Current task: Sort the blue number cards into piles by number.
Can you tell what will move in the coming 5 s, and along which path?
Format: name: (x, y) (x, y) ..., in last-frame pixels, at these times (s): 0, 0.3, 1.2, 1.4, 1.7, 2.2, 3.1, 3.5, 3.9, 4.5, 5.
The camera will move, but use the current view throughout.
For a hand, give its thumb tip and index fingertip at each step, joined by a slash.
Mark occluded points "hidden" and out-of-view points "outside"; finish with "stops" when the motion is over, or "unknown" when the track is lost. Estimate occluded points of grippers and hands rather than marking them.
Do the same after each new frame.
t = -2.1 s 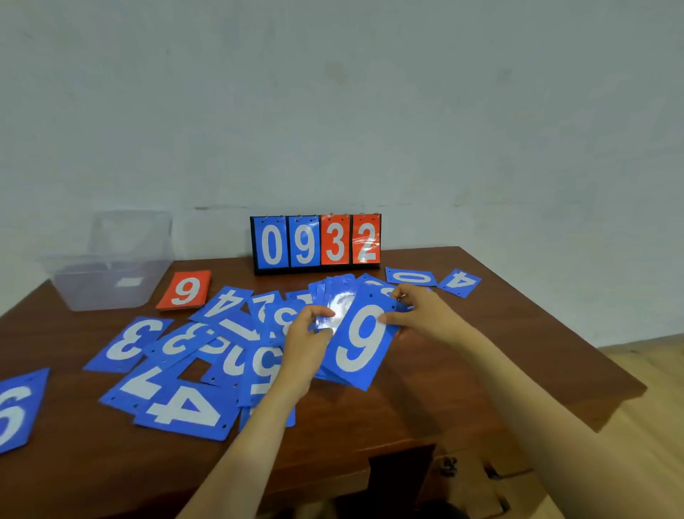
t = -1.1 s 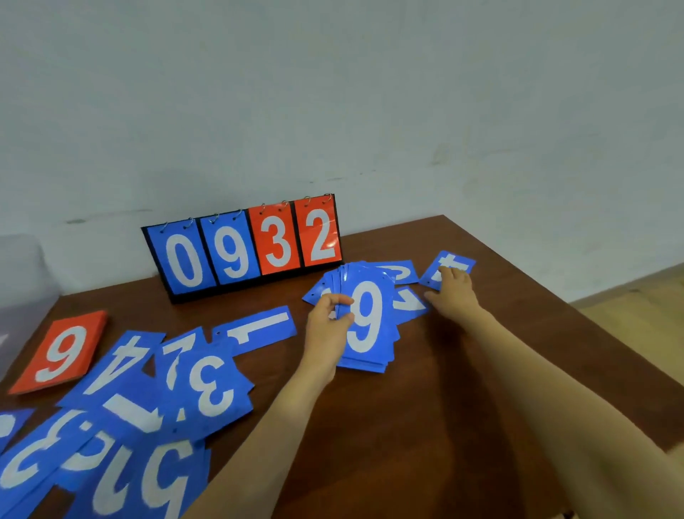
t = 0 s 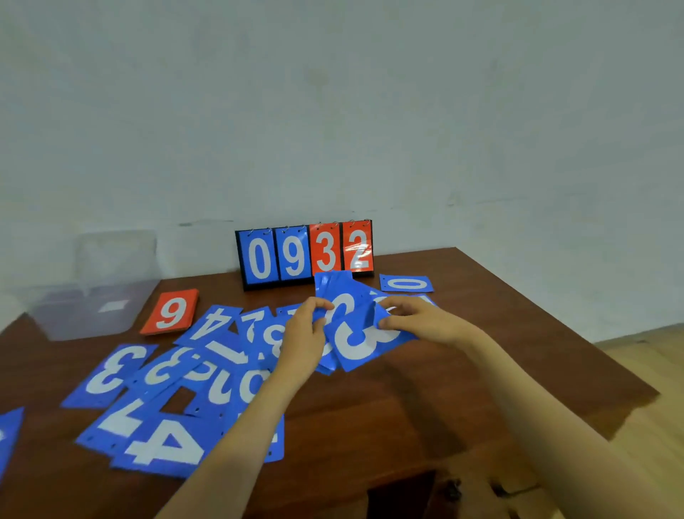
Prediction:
stack of blue number cards: (337, 319) (314, 338) (350, 329) (354, 324) (356, 317) (335, 314) (303, 332) (328, 326) (331, 314) (339, 301) (325, 296)
blue card with 4 and 3 faces: (369, 330) (329, 338) (351, 326) (355, 318) (359, 310) (338, 308) hidden hidden hidden hidden hidden
blue card 9: hidden hidden (391, 303) (391, 303) (388, 301) (377, 293) (331, 322) (327, 323) (331, 310) (338, 296) (325, 292)
blue card 0: (406, 284) (406, 284) (406, 284) (406, 284) (406, 284) (406, 284) (406, 284) (406, 284) (406, 284) (407, 282) (390, 268)
left hand: (320, 317)/(333, 307) (310, 331)/(311, 317) (339, 326)/(345, 315) (344, 321)/(350, 311) (345, 315)/(350, 307) (321, 311)/(323, 297) (291, 320)/(292, 308) (314, 324)/(312, 311) (315, 317)/(316, 300) (326, 305)/(329, 290) (311, 300)/(316, 283)
right hand: (376, 323)/(370, 309) (335, 315)/(341, 309) (395, 312)/(402, 300) (402, 312)/(419, 296) (381, 316)/(390, 298) (396, 291)/(391, 284) (345, 321)/(348, 310) (338, 329)/(341, 304) (368, 297)/(375, 285) (380, 286)/(394, 279) (399, 256)/(395, 248)

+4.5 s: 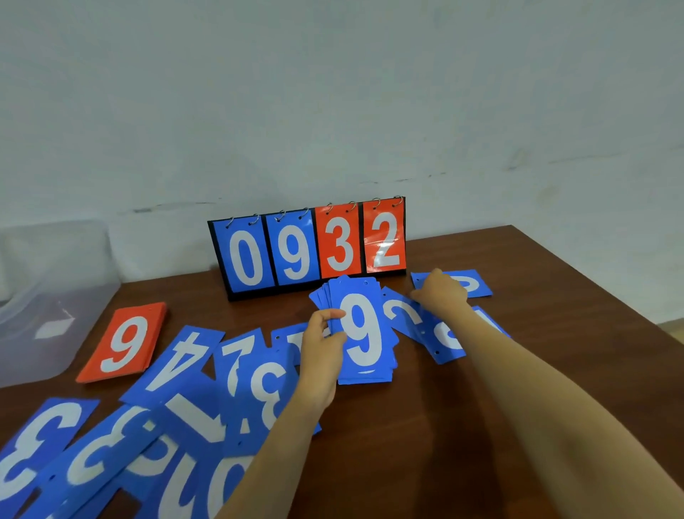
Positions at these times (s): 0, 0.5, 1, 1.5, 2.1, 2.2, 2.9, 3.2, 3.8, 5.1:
stack of blue number cards: (360, 330) (341, 336) (331, 398) (356, 451) (337, 416) (341, 407) (326, 403) (347, 438) (319, 444) (293, 406)
blue card 9: (360, 329) (340, 338) (324, 416) hidden hidden hidden hidden hidden hidden hidden
blue card 0: (453, 284) (438, 277) (402, 431) (357, 471) (337, 428) (343, 417) (327, 419) hidden hidden hidden
blue card with 2 and 1 faces: (460, 335) (460, 335) (460, 335) (467, 335) (475, 336) (475, 333) (433, 356) (378, 444) (342, 422) (293, 410)
blue card with 2 and 1 faces: (405, 315) (405, 315) (405, 315) (405, 315) (405, 315) (405, 315) (405, 315) hidden hidden (375, 354)
left hand: (342, 335)/(346, 314) (319, 342)/(326, 315) (311, 403)/(322, 370) (327, 429)/(325, 406) (309, 408)/(308, 381) (316, 399)/(317, 373) (305, 395)/(308, 372) (343, 419)/(335, 399) (309, 428)/(295, 408) (272, 405)/(283, 384)
right hand: (416, 292)/(436, 280) (454, 263)/(446, 248) (431, 348)/(433, 332) (417, 358)/(426, 325) (421, 352)/(450, 317) (421, 351)/(447, 327) (465, 350)/(460, 316) (414, 413)/(393, 396) (394, 374)/(391, 355) (381, 374)/(381, 324)

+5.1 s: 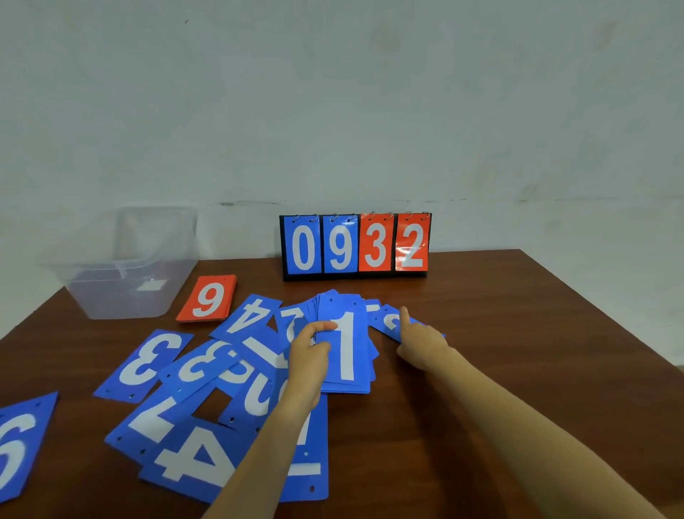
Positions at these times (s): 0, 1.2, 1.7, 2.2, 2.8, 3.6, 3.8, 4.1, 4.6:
stack of blue number cards: (343, 344) (298, 343) (296, 328) (308, 333) (317, 358) (393, 391) stops
blue card with 2 and 1 faces: (401, 325) (291, 347) (291, 320) (306, 330) (314, 380) hidden hidden hidden hidden
blue card 1: (368, 309) (349, 315) (355, 314) (385, 329) (364, 335) (394, 399) stops
left hand: (328, 342)/(338, 326) (281, 339)/(288, 323) (276, 324)/(283, 310) (290, 327)/(298, 314) (299, 350)/(311, 332) (379, 394)/(343, 344) (388, 392)/(351, 335) (383, 390)/(375, 335) (373, 404)/(348, 356)
right hand: (404, 341)/(407, 305) (352, 338)/(359, 314) (344, 325)/(352, 297) (373, 329)/(394, 319) (382, 326)/(384, 331) (407, 393)/(433, 337) (418, 388)/(444, 332) (401, 382)/(406, 336) (405, 390)/(430, 340)

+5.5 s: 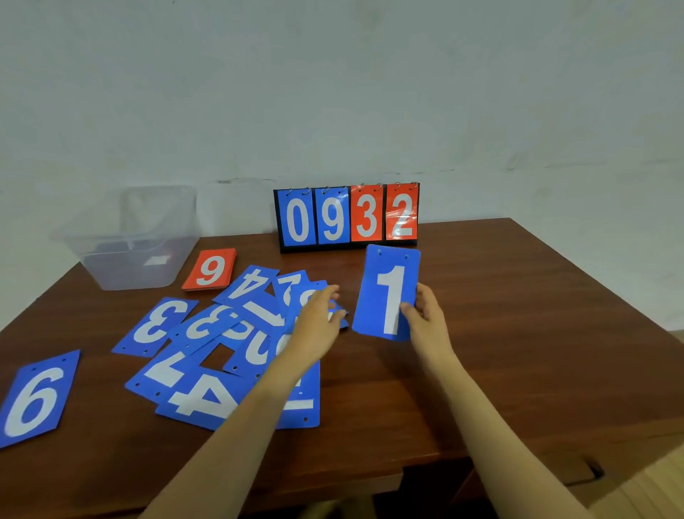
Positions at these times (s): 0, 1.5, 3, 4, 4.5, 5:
stack of blue number cards: (387, 293) (337, 318) (345, 294) (373, 293) (346, 303) (354, 313)
blue card with 3 and 2 faces: (315, 303) (330, 320) (345, 297) (371, 297) (349, 299) hidden
blue card with 6 and 5 faces: hidden hidden (315, 329) (286, 304) (326, 311) (354, 316)
left hand: (342, 309)/(337, 284) (317, 288)/(307, 267) (309, 285)/(324, 267) (299, 283)/(290, 282) (316, 278)/(304, 256) (342, 293)/(320, 270)
right hand: (400, 302)/(403, 284) (353, 304)/(348, 291) (359, 297)/(359, 272) (384, 297)/(392, 267) (350, 303)/(357, 279) (362, 314)/(371, 280)

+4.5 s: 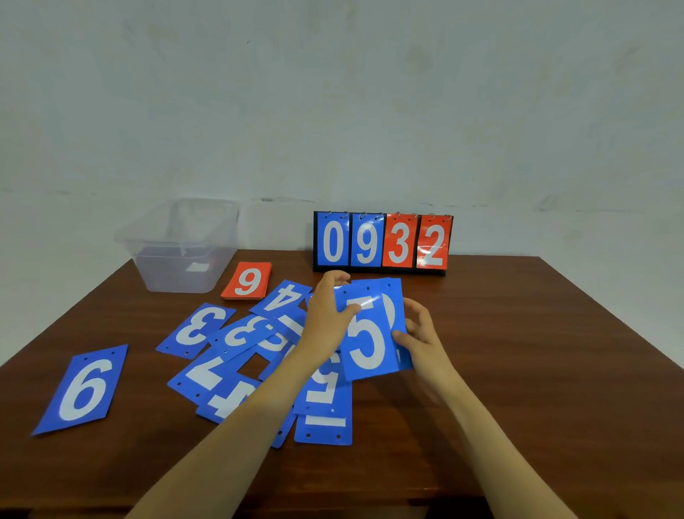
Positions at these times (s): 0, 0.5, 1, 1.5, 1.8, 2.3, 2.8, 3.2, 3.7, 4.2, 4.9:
stack of blue number cards: (385, 325) (389, 337) (416, 332) (419, 335) (413, 327) (381, 334) (398, 328) (397, 328) (408, 313) (372, 325) (400, 328)
blue card with 6 and 5 faces: (366, 332) (389, 340) (415, 334) (418, 337) (415, 330) hidden hidden hidden hidden hidden hidden
blue card 7: hidden hidden (348, 326) (351, 306) (380, 318) (380, 336) (398, 330) (397, 330) (407, 315) (381, 316) hidden
blue card with 2 and 1 faces: hidden (324, 305) (324, 305) (324, 305) (324, 305) (324, 305) (324, 305) (330, 307) (337, 311) (355, 338) (400, 331)
left hand: (358, 299)/(348, 277) (379, 316)/(357, 291) (365, 340)/(332, 302) (346, 310)/(335, 292) (373, 327)/(366, 319) (372, 333)/(353, 314) (347, 336)/(332, 308) (348, 328)/(334, 324) (326, 275)/(337, 265) (348, 297)/(344, 271) (351, 328)/(333, 306)
right hand: (389, 326)/(397, 303) (397, 338)/(407, 306) (425, 336)/(439, 308) (427, 338)/(443, 311) (420, 331)/(435, 303) (389, 340)/(406, 304) (407, 331)/(424, 303) (406, 332)/(423, 304) (416, 319)/(436, 285) (379, 329)/(388, 293) (412, 328)/(431, 293)

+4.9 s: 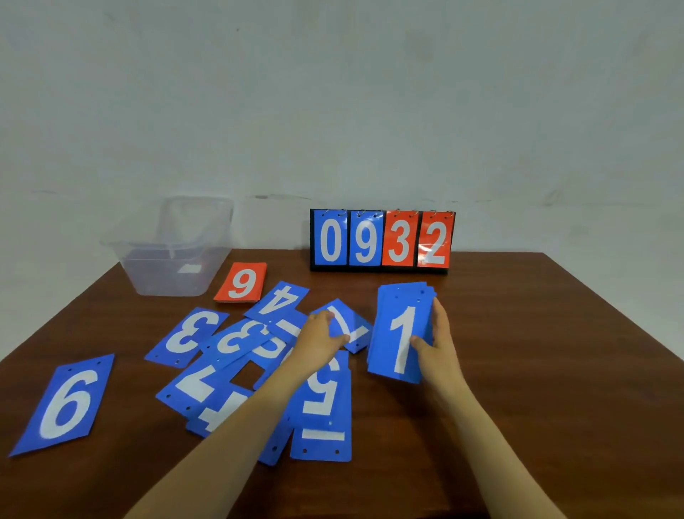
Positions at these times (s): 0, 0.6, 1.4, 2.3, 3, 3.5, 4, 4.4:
stack of blue number cards: (402, 333) (420, 336) (427, 318) (378, 340) (404, 354) (406, 356) (390, 334) (365, 340)
blue card with 2 and 1 faces: (402, 336) (421, 339) (429, 323) hidden hidden hidden hidden hidden
blue card with 7 and 6 faces: (336, 322) (346, 324) (378, 337) (373, 345) (400, 358) (403, 359) (389, 336) (375, 340)
blue card with 5 and 4 faces: (320, 390) (320, 390) (320, 390) (320, 390) (332, 363) (333, 369) (351, 357) (342, 351)
blue card 1: (323, 434) (323, 434) (323, 434) (323, 434) (351, 405) (345, 409) stops
left hand: (350, 333)/(330, 310) (367, 332)/(359, 334) (375, 304)/(383, 281) (348, 344)/(331, 311) (363, 394)/(344, 355) (343, 375)/(345, 376) (340, 313)/(352, 295) (346, 312)/(334, 280)
right hand: (414, 333)/(434, 296) (433, 338)/(451, 304) (439, 323)/(454, 278) (385, 343)/(405, 298) (411, 353)/(435, 319) (414, 355)/(437, 320) (402, 339)/(413, 293) (374, 340)/(379, 302)

